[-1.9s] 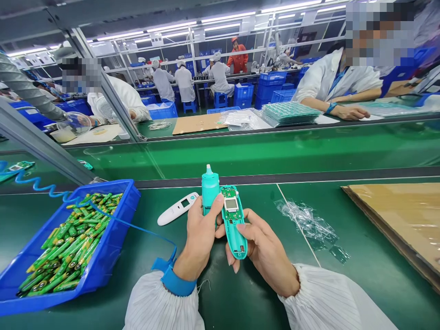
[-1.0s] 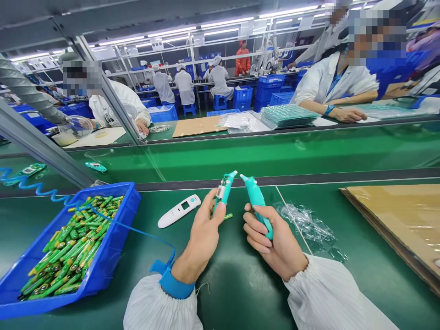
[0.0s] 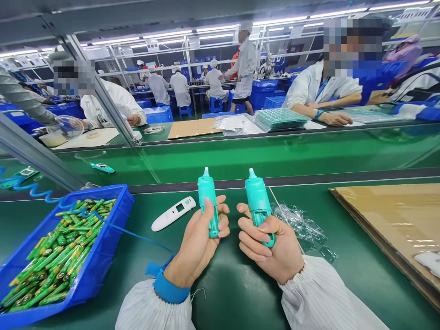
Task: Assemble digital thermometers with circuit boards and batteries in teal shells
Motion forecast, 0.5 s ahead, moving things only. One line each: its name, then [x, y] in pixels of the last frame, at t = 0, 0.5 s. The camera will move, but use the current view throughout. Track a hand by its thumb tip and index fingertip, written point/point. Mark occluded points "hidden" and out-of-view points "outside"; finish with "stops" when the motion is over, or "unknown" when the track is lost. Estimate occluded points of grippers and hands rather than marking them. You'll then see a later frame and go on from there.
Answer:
left hand: [212, 196]/[225, 197] [205, 195]/[232, 204]

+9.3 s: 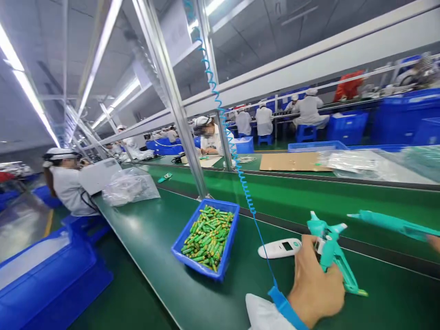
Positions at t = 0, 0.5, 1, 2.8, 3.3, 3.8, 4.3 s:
teal thermometer shell with circuit board: [337, 258] [179, 211] hidden hidden hidden [188, 216] [188, 216]
teal thermometer shell with circuit board: hidden hidden [404, 269] [317, 249] stops
teal thermometer shell with circuit board: [319, 234] [175, 203] [203, 195] hidden [386, 273] [386, 281] [362, 267]
left hand: [338, 269]/[329, 249] [188, 201]/[185, 200] [210, 205]/[204, 204] unknown

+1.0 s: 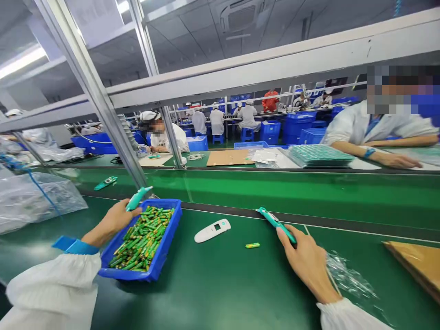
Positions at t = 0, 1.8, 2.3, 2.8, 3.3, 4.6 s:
teal thermometer shell with circuit board: [276, 225] [231, 226] stops
teal thermometer shell with circuit board: [137, 199] hidden [260, 230] [257, 235] [251, 230] [273, 233]
white thermometer front cover: hidden outside outside [360, 280] [262, 237] [270, 236]
right hand: [278, 230]/[281, 227] [288, 233]/[283, 237] outside unknown

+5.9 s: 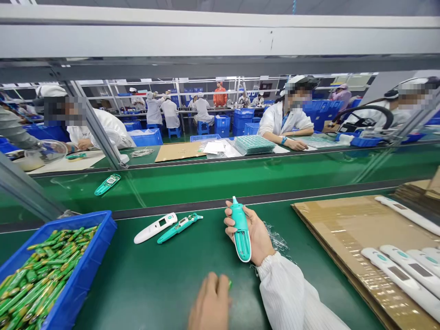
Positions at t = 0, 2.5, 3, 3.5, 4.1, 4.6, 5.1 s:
teal thermometer shell with circuit board: [241, 229] hidden hidden [242, 178] stops
teal thermometer shell with circuit board: [108, 184] [108, 184] [138, 183] [160, 197] [203, 223] [175, 224] [141, 213]
white thermometer front cover: [247, 240] [241, 179] stops
left hand: [213, 282]/[222, 280] [195, 238]/[192, 238] [161, 186]/[156, 186] unknown
right hand: [242, 205]/[230, 202] [221, 200]/[225, 188] [217, 232]/[216, 224] [221, 226]/[216, 223] [215, 225]/[217, 230] [247, 226]/[247, 224] [219, 226]/[216, 224]

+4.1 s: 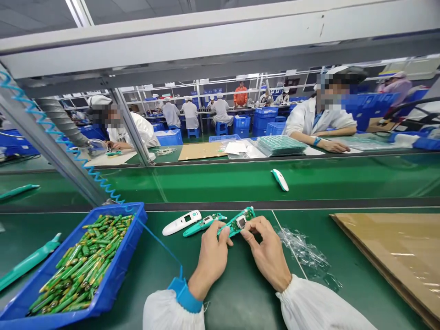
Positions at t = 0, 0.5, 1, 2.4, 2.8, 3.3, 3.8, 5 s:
teal thermometer shell with circuit board: [237, 223] [216, 218] [175, 206] [227, 223] [237, 225] [242, 225] [242, 227] [242, 229]
white thermometer front cover: [181, 222] [181, 222] [181, 222] [245, 230] [242, 232] [243, 232] [238, 231] [237, 235]
left hand: [228, 224]/[229, 233] [229, 224]/[228, 224] [182, 219]/[178, 217] [220, 214]/[235, 229] [239, 230]/[236, 218] [241, 236]/[242, 220] [243, 237]/[244, 231] [249, 241]/[242, 242]
right hand: [242, 226]/[243, 232] [276, 232]/[275, 230] [245, 228]/[241, 226] [255, 214]/[246, 209] [250, 224]/[240, 214] [255, 215]/[242, 214] [253, 216]/[241, 216] [253, 215]/[237, 219]

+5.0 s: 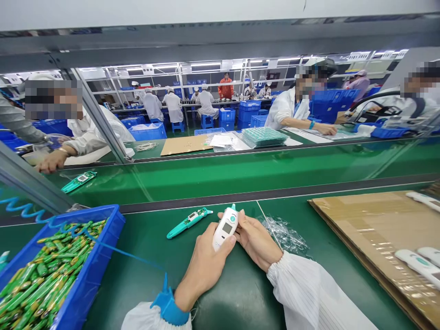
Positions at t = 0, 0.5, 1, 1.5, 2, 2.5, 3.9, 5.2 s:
teal thermometer shell with circuit board: [228, 225] [226, 234] [228, 222] [247, 234] [247, 229] [255, 224] [249, 223] [247, 226]
white thermometer front cover: [225, 229] [223, 236] [232, 228] [254, 247] [253, 241] [260, 238] hidden hidden
green and yellow battery: hidden hidden hidden hidden [158, 214] [239, 229] [248, 244] [249, 245]
left hand: [236, 236]/[229, 237] [227, 224]/[232, 236] [232, 242]/[227, 218] [105, 227]/[111, 229] [157, 217]/[154, 216] [241, 233]/[234, 231] [257, 250]/[241, 253] [257, 251]/[239, 252]
right hand: [239, 209]/[223, 215] [235, 212]/[223, 213] [234, 212]/[229, 208] [242, 208]/[232, 210] [250, 202]/[237, 203] [263, 197]/[248, 196] [256, 205]/[239, 200] [255, 205]/[236, 203]

